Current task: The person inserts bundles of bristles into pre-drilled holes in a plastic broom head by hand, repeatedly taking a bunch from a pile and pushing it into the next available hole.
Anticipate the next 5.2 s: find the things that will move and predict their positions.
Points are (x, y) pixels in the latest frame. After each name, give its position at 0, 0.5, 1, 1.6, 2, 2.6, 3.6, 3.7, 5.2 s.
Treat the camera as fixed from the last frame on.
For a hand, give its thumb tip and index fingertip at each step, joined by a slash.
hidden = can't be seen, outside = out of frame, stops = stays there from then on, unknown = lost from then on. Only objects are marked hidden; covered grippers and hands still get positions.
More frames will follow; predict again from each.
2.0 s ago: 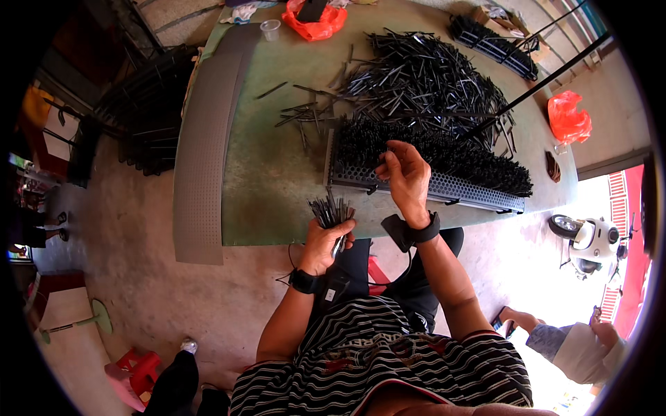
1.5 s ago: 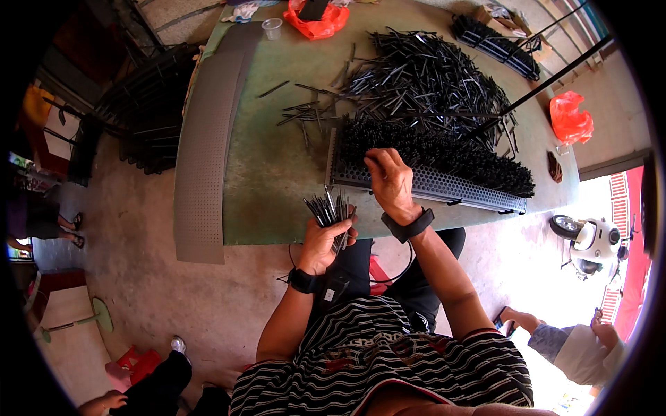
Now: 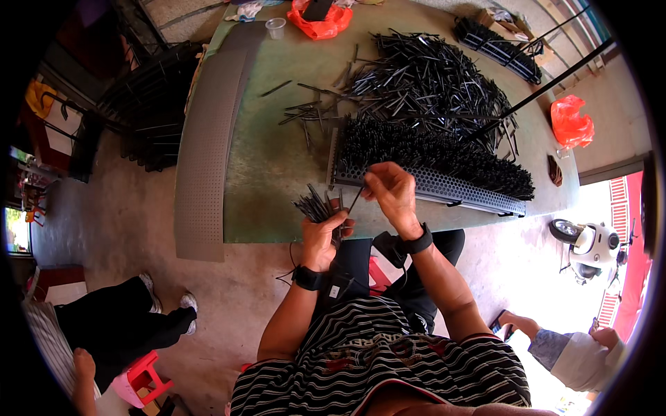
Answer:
bundle of black plastic bristles: (322, 209) (316, 209) (324, 210) (323, 210) (326, 210) (333, 209) (349, 216) (349, 216) (330, 214)
left hand: (344, 212)/(338, 204) (341, 212)/(334, 204) (348, 215)/(343, 205) (342, 216)/(343, 205) (344, 217)/(345, 206) (349, 214)/(350, 205) (360, 229)/(366, 222) (360, 229)/(366, 222) (346, 218)/(348, 219)
right hand: (369, 177)/(370, 172) (374, 160)/(378, 151) (348, 184)/(355, 177) (366, 162)/(372, 154) (357, 171)/(363, 169) (391, 162)/(387, 160) (357, 196)/(357, 191) (359, 194)/(359, 189) (366, 169)/(364, 164)

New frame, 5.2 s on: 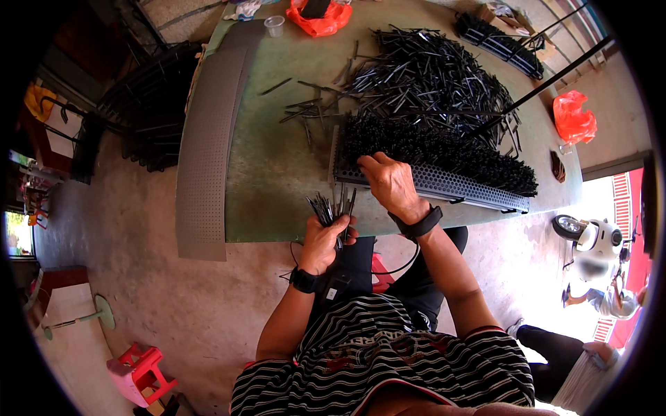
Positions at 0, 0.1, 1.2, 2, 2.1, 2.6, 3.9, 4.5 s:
bundle of black plastic bristles: (332, 212) (336, 212) (345, 212) (352, 215) (360, 215) (356, 213) stops
left hand: (348, 216)/(350, 217) (352, 218)/(354, 217) (357, 218)/(359, 216) (366, 223)/(367, 221) (372, 225)/(373, 222) (367, 222)/(370, 222) (364, 221)/(366, 219) (363, 220)/(364, 220)
right hand: (368, 167)/(365, 161) (369, 168)/(370, 159) (395, 157)/(396, 149) (356, 197)/(353, 192) (362, 190)/(359, 188) (406, 154)/(406, 149) (405, 158)/(405, 155) (383, 168)/(382, 163)

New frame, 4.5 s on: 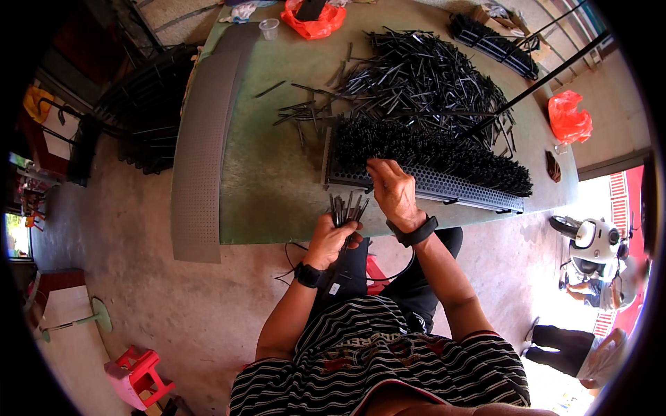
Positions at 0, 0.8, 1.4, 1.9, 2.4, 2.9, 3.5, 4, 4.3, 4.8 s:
bundle of black plastic bristles: (346, 213) (348, 207) (338, 207) (333, 205) (345, 211) (339, 210) (342, 209) (344, 208) (343, 207) (356, 214)
left hand: (356, 221)/(357, 222) (365, 212)/(366, 206) (357, 212)/(353, 206) (352, 210)/(348, 203) (360, 217)/(360, 211) (354, 215)/(354, 208) (358, 214)/(358, 206) (357, 213)/(359, 203) (355, 215)/(358, 204) (370, 223)/(372, 218)
right hand: (375, 170)/(374, 164) (371, 194)/(371, 197) (400, 158)/(406, 152) (383, 191)/(374, 179) (400, 182)/(401, 173) (389, 162)/(395, 157) (371, 190)/(373, 190) (391, 169)/(393, 163) (385, 171)/(384, 164) (364, 204)/(361, 197)

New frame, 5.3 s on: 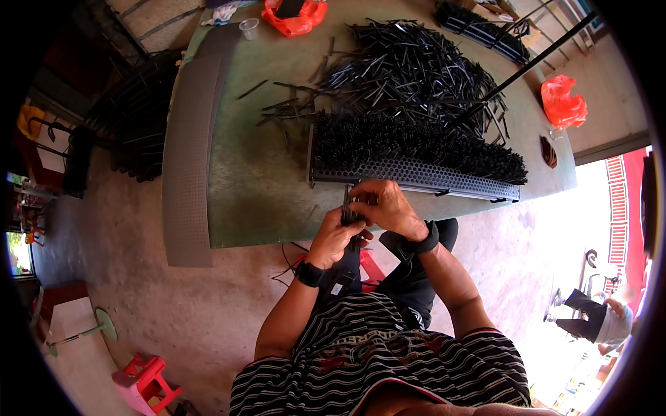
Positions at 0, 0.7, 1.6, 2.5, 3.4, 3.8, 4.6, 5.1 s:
bundle of black plastic bristles: (349, 212) (344, 201) (346, 197) (337, 204) (337, 206) (336, 209) (325, 215) (343, 205)
left hand: (364, 222)/(366, 213) (354, 207)/(355, 204) (359, 197)/(358, 195) (356, 207)/(351, 203) (347, 208)/(350, 201) (344, 211)/(347, 205) (338, 217)/(337, 211) (355, 211)/(356, 205)
right hand: (358, 204)/(356, 197) (365, 191)/(360, 188) (376, 180)/(374, 178) (368, 179)/(373, 176) (389, 155)/(392, 146) (387, 153)/(394, 152) (367, 209)/(364, 202) (378, 224)/(374, 211)

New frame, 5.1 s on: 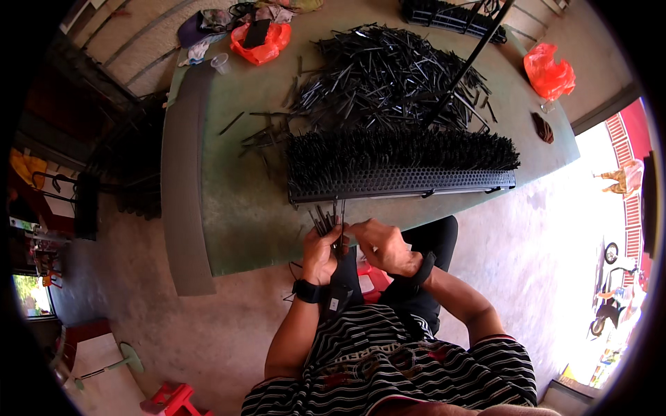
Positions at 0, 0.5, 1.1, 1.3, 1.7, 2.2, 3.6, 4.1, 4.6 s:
bundle of black plastic bristles: (328, 223) (334, 222) (331, 223) (327, 226) (339, 271) (330, 218) (322, 224) (331, 224) (322, 224)
left hand: (340, 226)/(340, 221) (344, 230)/(348, 220) (337, 231)/(343, 219) (333, 234)/(339, 223) (344, 253)/(352, 234) (335, 225)/(345, 222) (328, 225)/(329, 225) (338, 225)/(340, 217) (332, 230)/(335, 219)
right hand: (361, 237)/(355, 225) (389, 173)/(392, 165) (369, 163)/(367, 159) (359, 187)/(347, 174) (353, 253)/(334, 239) (332, 242)/(335, 248) (345, 177)/(345, 173) (351, 194)/(352, 193) (354, 174)/(357, 169)

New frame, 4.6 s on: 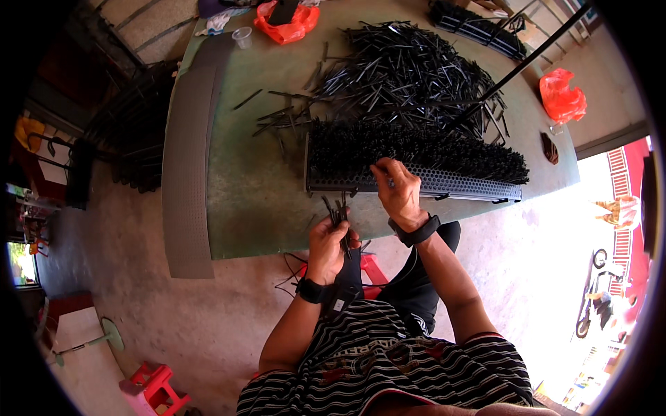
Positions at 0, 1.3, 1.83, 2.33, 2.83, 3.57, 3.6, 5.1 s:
bundle of black plastic bristles: (337, 214) (345, 215) (352, 215) (348, 216) (372, 223) (348, 216) (348, 215) (371, 219)
left hand: (347, 221)/(350, 211) (349, 221)/(351, 217) (358, 221)/(361, 213) (350, 222)/(352, 212) (372, 231)/(376, 225) (350, 219)/(353, 211) (349, 219)/(353, 211) (367, 222)/(364, 202)
right hand: (378, 167)/(382, 163) (378, 168)/(378, 165) (395, 176)/(395, 170) (396, 164)/(396, 158) (387, 185)/(385, 185) (405, 157)/(409, 152) (404, 157)/(408, 152) (378, 202)/(377, 198)

